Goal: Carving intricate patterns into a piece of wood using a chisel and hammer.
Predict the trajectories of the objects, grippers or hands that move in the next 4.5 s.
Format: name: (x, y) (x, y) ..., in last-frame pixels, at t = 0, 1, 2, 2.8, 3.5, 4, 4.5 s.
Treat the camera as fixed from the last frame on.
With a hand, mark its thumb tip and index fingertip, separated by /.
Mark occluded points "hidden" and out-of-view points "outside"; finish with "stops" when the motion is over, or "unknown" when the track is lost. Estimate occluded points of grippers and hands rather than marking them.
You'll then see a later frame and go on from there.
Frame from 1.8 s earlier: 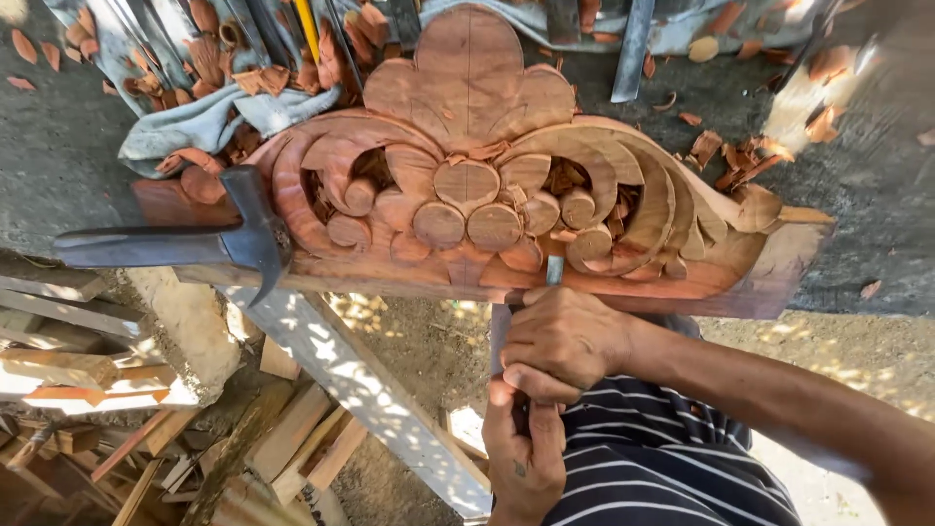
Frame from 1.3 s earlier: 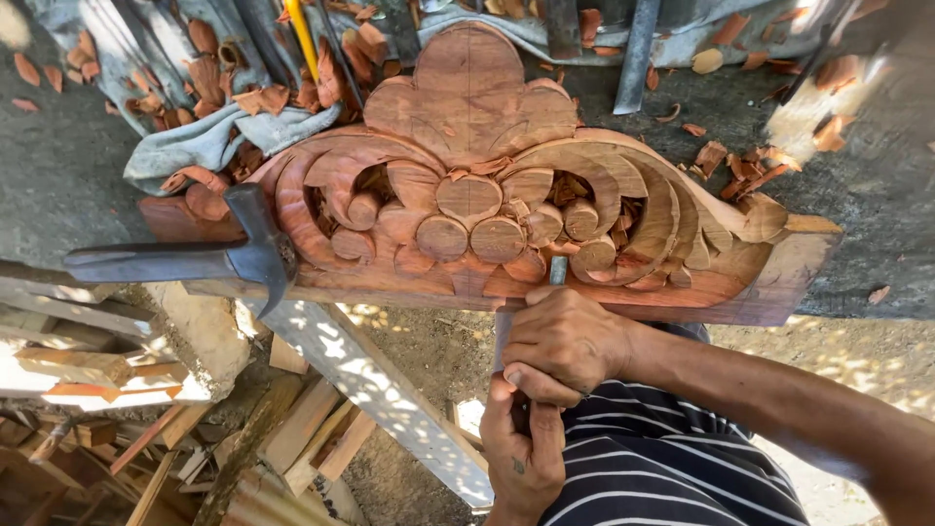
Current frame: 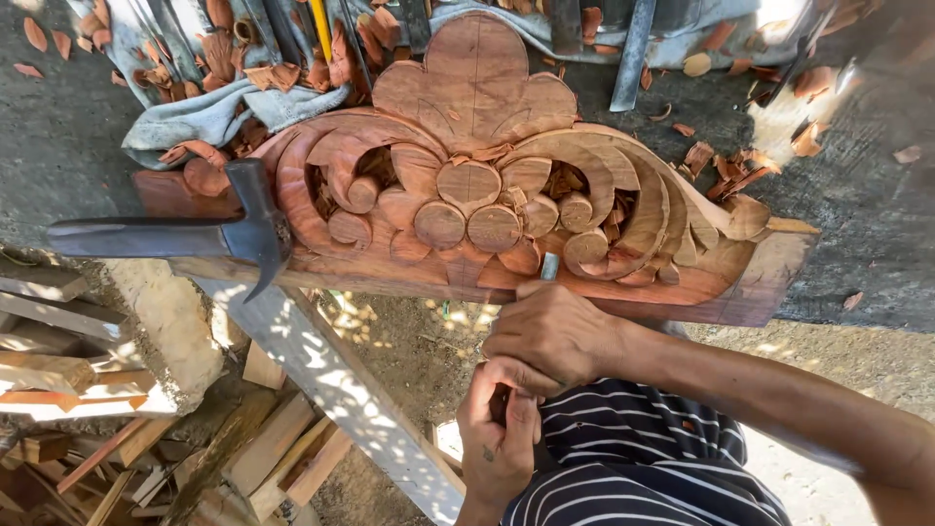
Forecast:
chisel with dark wooden handle: (524, 333) (529, 291) (547, 362) (534, 338) (535, 327) (552, 322) (618, 375)
left hand: (526, 385)/(537, 383) (524, 337)/(523, 324) (557, 432)/(557, 382) (541, 387)/(550, 378) (546, 366)/(556, 358) (579, 357)/(586, 351) unknown
right hand: (493, 370)/(514, 358) (497, 323)/(502, 315) (518, 419)/(512, 378) (504, 377)/(536, 366) (505, 352)/(537, 346) (526, 341)/(560, 333) (603, 437)/(602, 404)

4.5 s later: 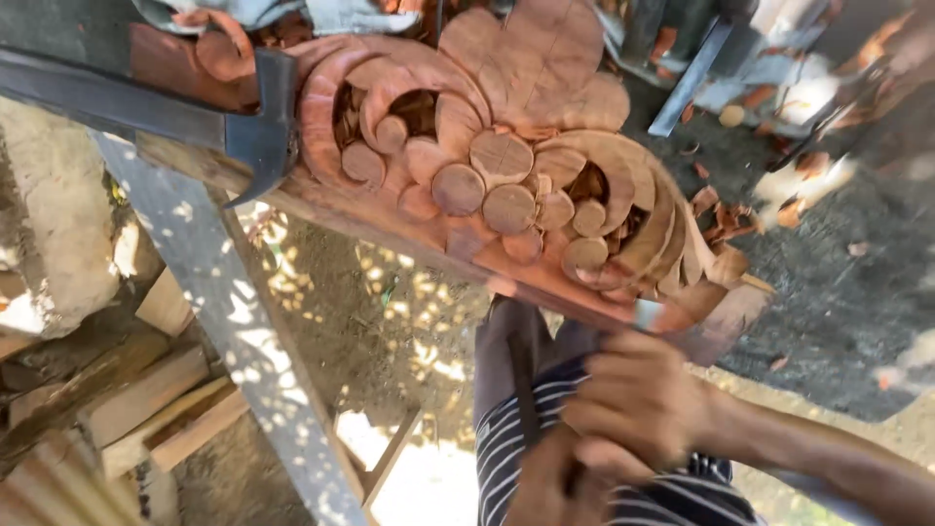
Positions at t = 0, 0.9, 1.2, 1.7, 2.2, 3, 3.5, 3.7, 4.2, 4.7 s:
chisel with dark wooden handle: (609, 397) (531, 343) (537, 319) (543, 323) (554, 330) (509, 374) (509, 351) (512, 347) (510, 338) (514, 336)
right hand: (586, 454)/(583, 423) (501, 373)/(526, 363) (508, 362)/(532, 358) (522, 351)/(548, 354) (534, 354)/(554, 352) (486, 429)/(497, 389) (479, 368)/(508, 369) (483, 364)/(506, 365) (491, 345)/(502, 353) (488, 347)/(505, 356)

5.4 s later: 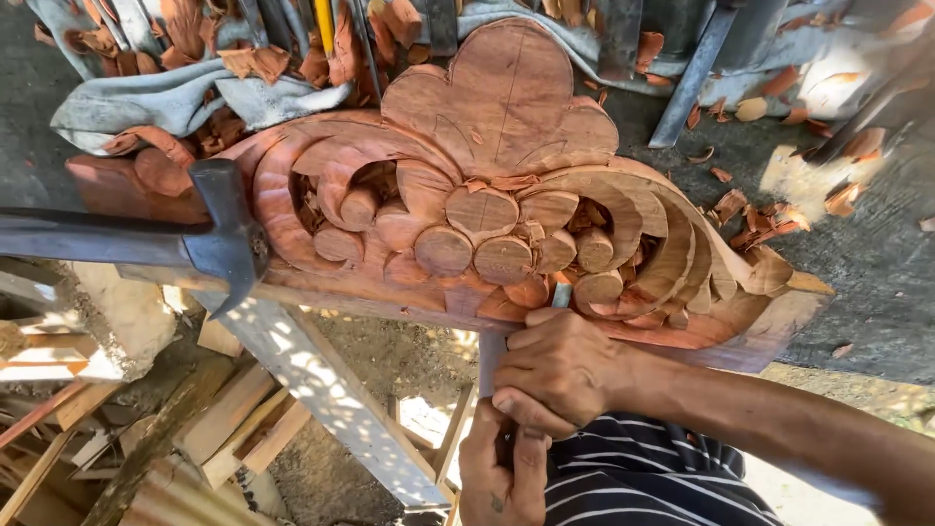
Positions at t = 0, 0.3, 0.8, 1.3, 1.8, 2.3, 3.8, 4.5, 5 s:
chisel with dark wooden handle: (533, 371) (532, 369) (530, 356) (523, 386) (532, 366) (526, 356) (526, 330) (535, 361) (549, 346)
left hand: (527, 422)/(533, 417) (527, 417)/(533, 410) (521, 433)/(519, 418) (521, 445)/(524, 433) (525, 424)/(526, 411) (514, 411)/(519, 405) (502, 379)/(505, 369) (524, 418)/(529, 410) (534, 405)/(537, 392)
right hand: (503, 402)/(528, 396) (501, 397)/(523, 393) (511, 399)/(508, 384) (489, 457)/(506, 413) (495, 405)/(513, 393) (495, 393)/(510, 379) (489, 369)/(495, 342) (492, 410)/(506, 382) (506, 382)/(516, 375)

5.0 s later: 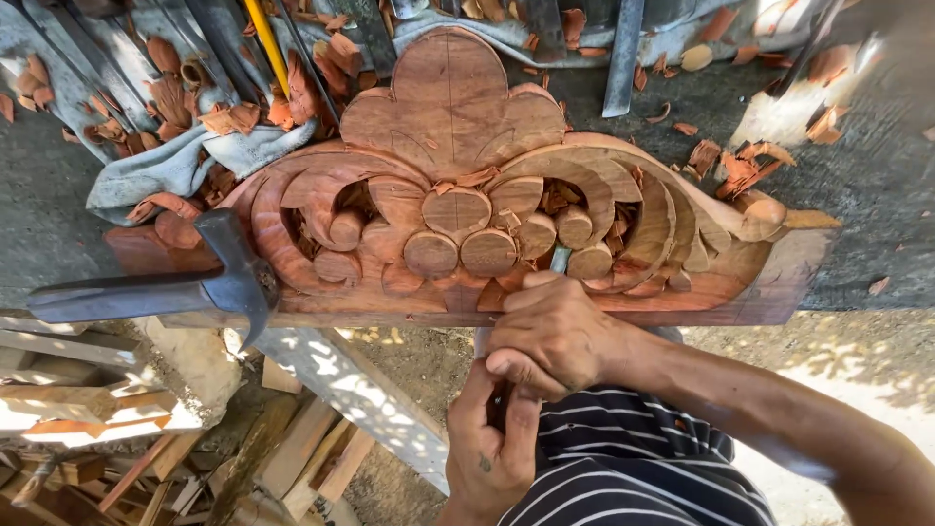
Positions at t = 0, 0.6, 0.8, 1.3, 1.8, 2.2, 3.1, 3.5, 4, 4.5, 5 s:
chisel with dark wooden handle: (529, 332) (527, 334) (528, 331) (516, 356) (525, 386) (575, 462) (537, 399) (538, 386) (541, 378) (536, 369) (536, 347)
left hand: (522, 388)/(527, 377) (521, 383)/(526, 369) (524, 385)/(527, 377) (514, 427)/(525, 398) (538, 431)/(534, 403) outside/(560, 465) (546, 447)/(543, 413) (549, 433)/(555, 421) (554, 425)/(554, 414) (547, 418)/(553, 416) (543, 400)/(545, 394)
right hand: (488, 370)/(503, 363) (489, 362)/(502, 355) (495, 358)/(508, 353) (485, 419)/(483, 373) (534, 436)/(500, 379) (548, 477)/(539, 429) (521, 477)/(499, 414) (511, 425)/(535, 406) (519, 406)/(539, 400) (517, 396)/(537, 393) (511, 379)/(529, 381)

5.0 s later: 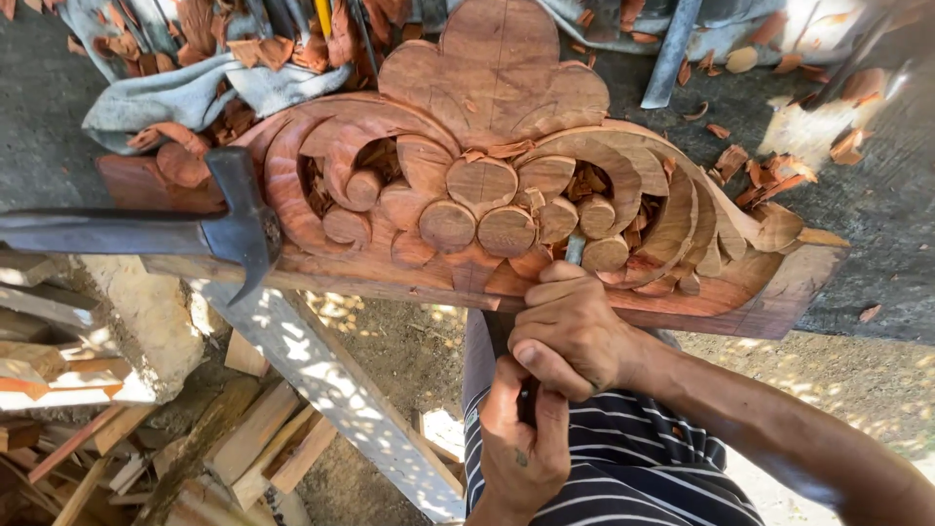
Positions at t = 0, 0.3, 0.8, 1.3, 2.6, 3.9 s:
chisel with dark wooden handle: (549, 327) (549, 334) (552, 335) (543, 357) (567, 347) (620, 363)
left hand: (551, 382)/(552, 377) (548, 385)/(555, 380) (552, 382)/(552, 379) (548, 407)/(556, 399) (585, 387)/(584, 366) (632, 407)/(632, 388)
right hand: (523, 356)/(538, 361) (523, 355)/(550, 357) (527, 354)/(550, 358) (518, 401)/(541, 380) (546, 355)/(575, 344) (612, 410)/(624, 396)

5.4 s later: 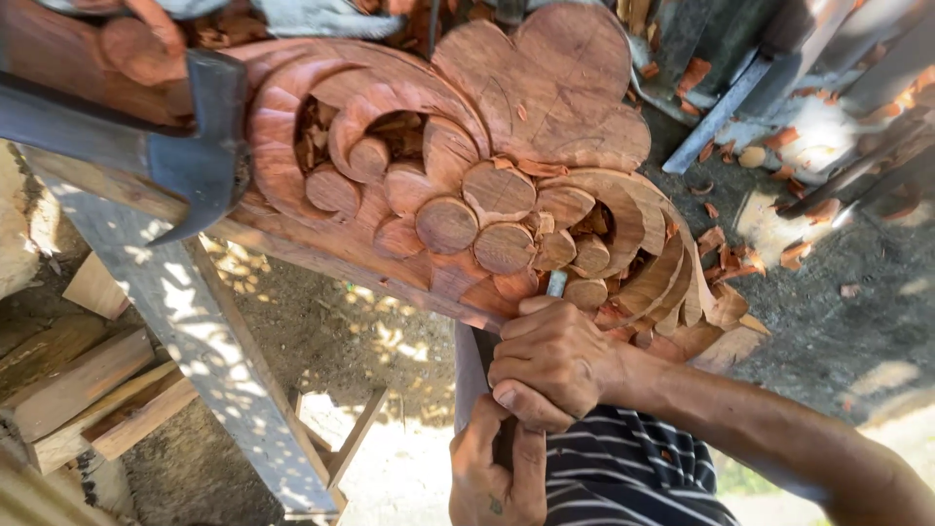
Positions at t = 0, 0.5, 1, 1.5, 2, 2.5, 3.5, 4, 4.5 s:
chisel with dark wooden handle: (530, 364) (529, 363) (524, 332) (508, 394) (511, 369) (515, 369) (497, 384) (408, 499) (703, 398)
left hand: (530, 415)/(537, 411) (526, 409)/(532, 401) (498, 378)/(501, 366) (482, 465)/(491, 417) (486, 426)/(498, 409) (492, 414)/(505, 398) (459, 452)/(470, 417) (490, 525)/(450, 423) (784, 457)/(701, 359)
right hand: (503, 390)/(528, 387) (502, 387)/(524, 380) (500, 374)/(490, 346) (483, 478)/(455, 399) (475, 405)/(480, 390) (492, 386)/(500, 389) (469, 450)/(467, 384) (541, 346)/(591, 289) (594, 367)/(618, 338)

